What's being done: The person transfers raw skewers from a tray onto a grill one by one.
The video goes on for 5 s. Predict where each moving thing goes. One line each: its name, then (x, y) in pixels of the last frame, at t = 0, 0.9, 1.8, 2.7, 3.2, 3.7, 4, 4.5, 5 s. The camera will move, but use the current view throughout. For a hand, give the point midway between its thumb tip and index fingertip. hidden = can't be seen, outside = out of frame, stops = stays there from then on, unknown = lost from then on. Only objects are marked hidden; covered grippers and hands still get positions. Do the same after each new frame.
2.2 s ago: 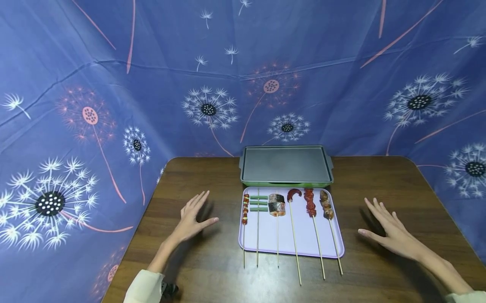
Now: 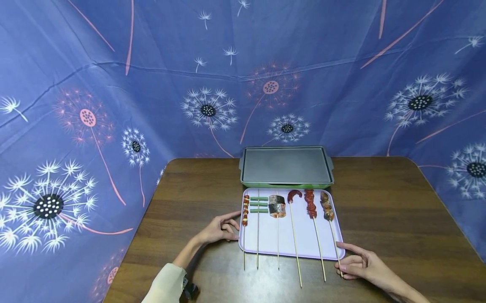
brown meat chunk skewer: (329, 218) (330, 218) (349, 208) (350, 183) (332, 177) (324, 172) (323, 169) stops
right hand: (347, 259) (353, 260) (369, 254) (367, 224) (349, 215) (337, 207) (338, 203) (336, 201) (343, 212)

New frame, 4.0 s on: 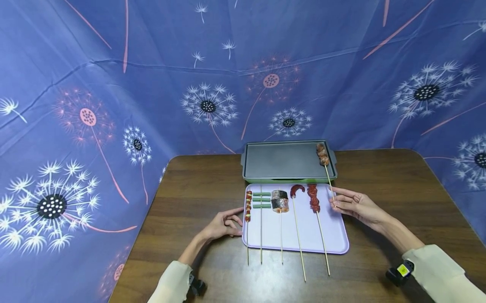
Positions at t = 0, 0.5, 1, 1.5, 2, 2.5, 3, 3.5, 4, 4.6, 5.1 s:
right hand: (341, 198) (339, 196) (346, 207) (346, 232) (344, 253) (340, 260) (334, 258) (332, 258) (340, 261) stops

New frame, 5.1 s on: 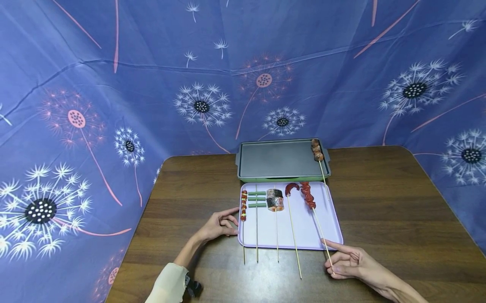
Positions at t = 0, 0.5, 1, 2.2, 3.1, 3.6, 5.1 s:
red meat skewer: (312, 207) (311, 203) (312, 199) (311, 168) (308, 162) stops
right hand: (336, 258) (335, 257) (336, 253) (326, 207) (322, 198) (322, 198) (311, 252)

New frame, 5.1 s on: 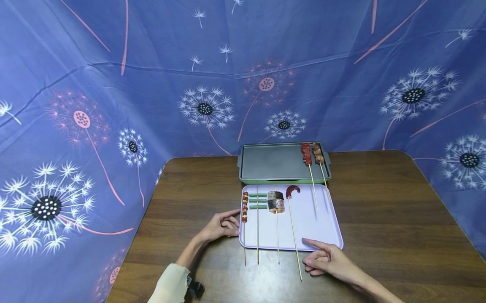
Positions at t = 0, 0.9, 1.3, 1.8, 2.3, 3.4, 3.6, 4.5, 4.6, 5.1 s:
curved red tentacle skewer: (290, 210) (291, 211) (291, 210) (289, 206) (290, 197) (293, 172) (292, 168) (289, 163) stops
right hand: (312, 254) (304, 260) (306, 260) (313, 263) (314, 254) (306, 213) (305, 207) (300, 201) stops

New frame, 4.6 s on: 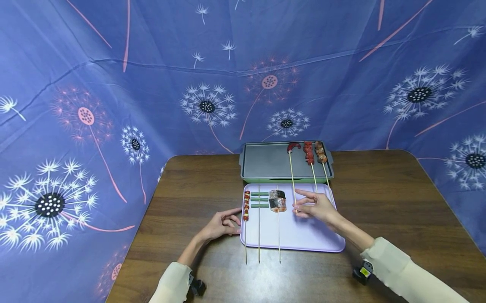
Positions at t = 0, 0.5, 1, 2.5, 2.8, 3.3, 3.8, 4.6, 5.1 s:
thin orange and white skewer: (246, 215) (246, 215) (246, 215) (246, 215) (246, 215) (248, 216) (248, 217) (248, 216) (237, 210)
left hand: (245, 223) (245, 223) (245, 223) (248, 243) (251, 246) (254, 247) (254, 247) (252, 249) (242, 241)
right hand: (302, 200) (303, 203) (320, 223) (345, 216) stops

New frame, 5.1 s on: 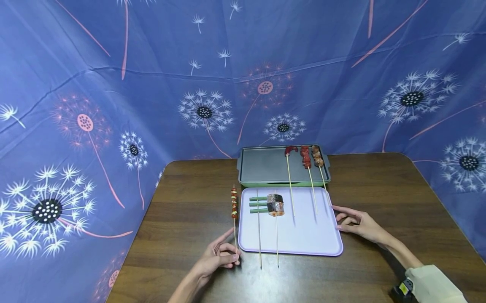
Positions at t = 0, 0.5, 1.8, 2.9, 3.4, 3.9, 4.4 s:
thin orange and white skewer: (235, 214) (229, 204) (243, 182) (248, 175) (246, 172) stops
left hand: (240, 245) (235, 233) (247, 207) (250, 196) (250, 193) (244, 202) (247, 228)

